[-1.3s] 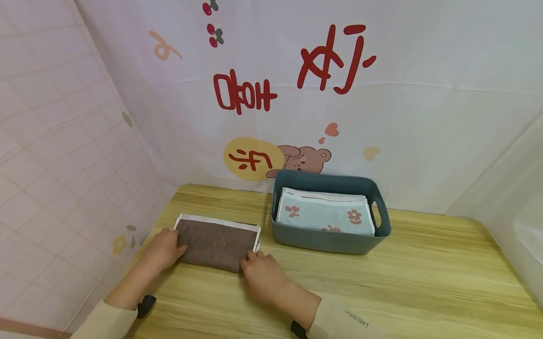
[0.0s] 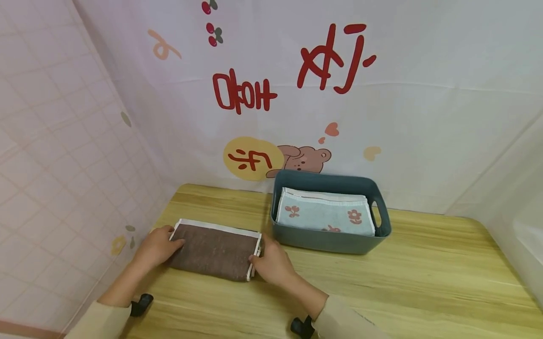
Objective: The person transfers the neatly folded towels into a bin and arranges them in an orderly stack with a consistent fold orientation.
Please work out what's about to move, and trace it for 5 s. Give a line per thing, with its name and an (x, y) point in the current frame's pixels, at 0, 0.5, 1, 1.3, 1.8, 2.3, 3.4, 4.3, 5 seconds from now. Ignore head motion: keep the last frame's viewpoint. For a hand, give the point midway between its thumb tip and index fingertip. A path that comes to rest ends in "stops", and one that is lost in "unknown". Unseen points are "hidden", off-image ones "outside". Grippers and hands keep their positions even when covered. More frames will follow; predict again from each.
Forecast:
folded brown towel with white trim: (214, 250) (213, 250) (213, 250) (211, 249) (210, 247) (209, 246) (210, 236) (228, 216) (251, 202)
left hand: (177, 236) (179, 243) (179, 244) (179, 245) (181, 237) (176, 238) (173, 219) (186, 204) (209, 190)
right hand: (257, 245) (249, 253) (249, 260) (248, 255) (246, 243) (242, 244) (248, 238) (274, 217) (299, 202)

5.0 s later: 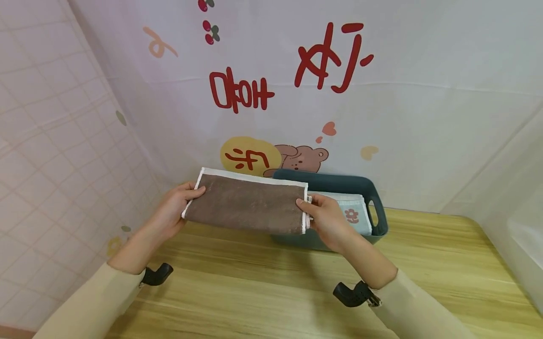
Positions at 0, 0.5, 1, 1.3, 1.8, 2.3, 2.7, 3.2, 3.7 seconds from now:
folded brown towel with white trim: (249, 202) (267, 194) (284, 190) (293, 191) (305, 189) (316, 190) (323, 193) (327, 199) (327, 202)
left hand: (206, 190) (222, 182) (240, 178) (250, 176) (261, 177) (272, 180) (280, 184) (286, 189) (288, 190)
right hand: (297, 201) (315, 196) (331, 191) (339, 191) (349, 189) (358, 190) (365, 190) (368, 195) (367, 196)

